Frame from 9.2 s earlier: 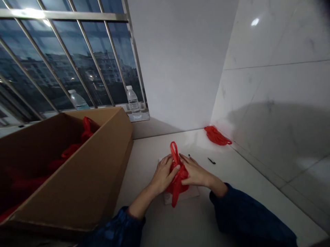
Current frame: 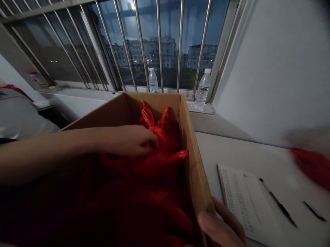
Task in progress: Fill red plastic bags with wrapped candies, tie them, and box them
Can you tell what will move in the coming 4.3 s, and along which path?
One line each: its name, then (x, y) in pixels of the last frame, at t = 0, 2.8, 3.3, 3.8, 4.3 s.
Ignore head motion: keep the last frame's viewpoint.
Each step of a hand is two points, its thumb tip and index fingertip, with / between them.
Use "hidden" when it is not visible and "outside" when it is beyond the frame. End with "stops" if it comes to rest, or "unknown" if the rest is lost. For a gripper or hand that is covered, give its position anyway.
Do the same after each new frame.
red plastic bag of candies: (313, 167) (313, 167) (322, 156) (289, 148) (241, 180)

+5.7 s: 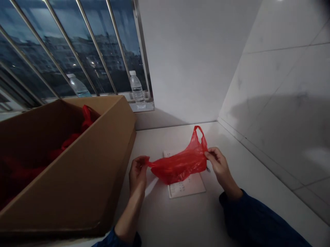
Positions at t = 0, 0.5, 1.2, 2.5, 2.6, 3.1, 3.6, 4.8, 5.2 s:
red candy packet with black character: hidden hidden hidden (174, 172) (175, 178) (179, 166) (185, 169) (184, 170) (190, 158)
left hand: (147, 161)/(145, 158) (182, 172)/(179, 176) (167, 178)/(165, 160) (163, 166)/(162, 180) (163, 167)/(162, 178) (174, 173)/(174, 177) (177, 174)/(176, 179) (177, 173)/(177, 180) (168, 168)/(171, 166)
right hand: (206, 151)/(207, 152) (186, 166)/(186, 169) (189, 174)/(186, 153) (177, 175)/(181, 178) (176, 183)/(175, 183) (178, 173)/(177, 169) (190, 157)/(190, 166) (189, 157)/(190, 166) (191, 158)/(189, 153)

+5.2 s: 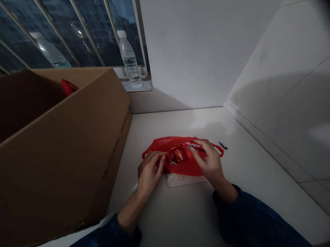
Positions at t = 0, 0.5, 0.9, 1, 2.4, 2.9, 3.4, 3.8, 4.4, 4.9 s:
red candy packet with black character: (192, 148) (189, 156) (190, 158) (190, 158) hidden hidden hidden hidden hidden hidden
red candy packet with round white label: hidden hidden hidden hidden hidden hidden (174, 165) (176, 164) (178, 160) (177, 158)
left hand: (165, 157)/(168, 156) (168, 160)/(169, 151) (166, 156)/(165, 147) (164, 155)/(164, 146) (162, 159)/(164, 150) (173, 167)/(171, 171) (172, 173)/(170, 162) (171, 169)/(173, 156) (170, 167)/(170, 152) (168, 164)/(168, 150)
right hand: (193, 148)/(191, 142) (199, 148)/(194, 141) (200, 148)/(195, 144) (197, 149)/(191, 147) (189, 148)/(184, 140) (179, 160)/(176, 156) (176, 164)/(176, 159) (177, 163)/(178, 162) (180, 157)/(179, 154) (186, 150)/(182, 147)

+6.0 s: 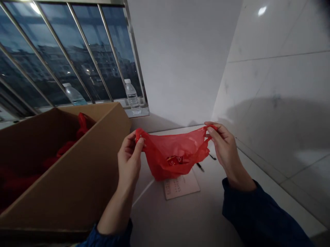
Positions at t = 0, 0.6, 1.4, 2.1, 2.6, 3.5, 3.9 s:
red plastic bag of candies: (174, 156) (176, 166) (172, 166) (172, 168) (171, 179) (174, 174) (175, 172)
left hand: (144, 138)/(140, 131) (169, 184)/(161, 165) (174, 165)/(174, 161) (152, 129)/(156, 128) (179, 156)/(157, 128) (171, 147)/(174, 143) (171, 150)/(170, 150)
right hand: (208, 129)/(206, 128) (188, 175)/(185, 160) (175, 166)/(174, 156) (181, 135)/(184, 128) (162, 163)/(160, 152) (178, 151)/(176, 154) (182, 140)/(176, 146)

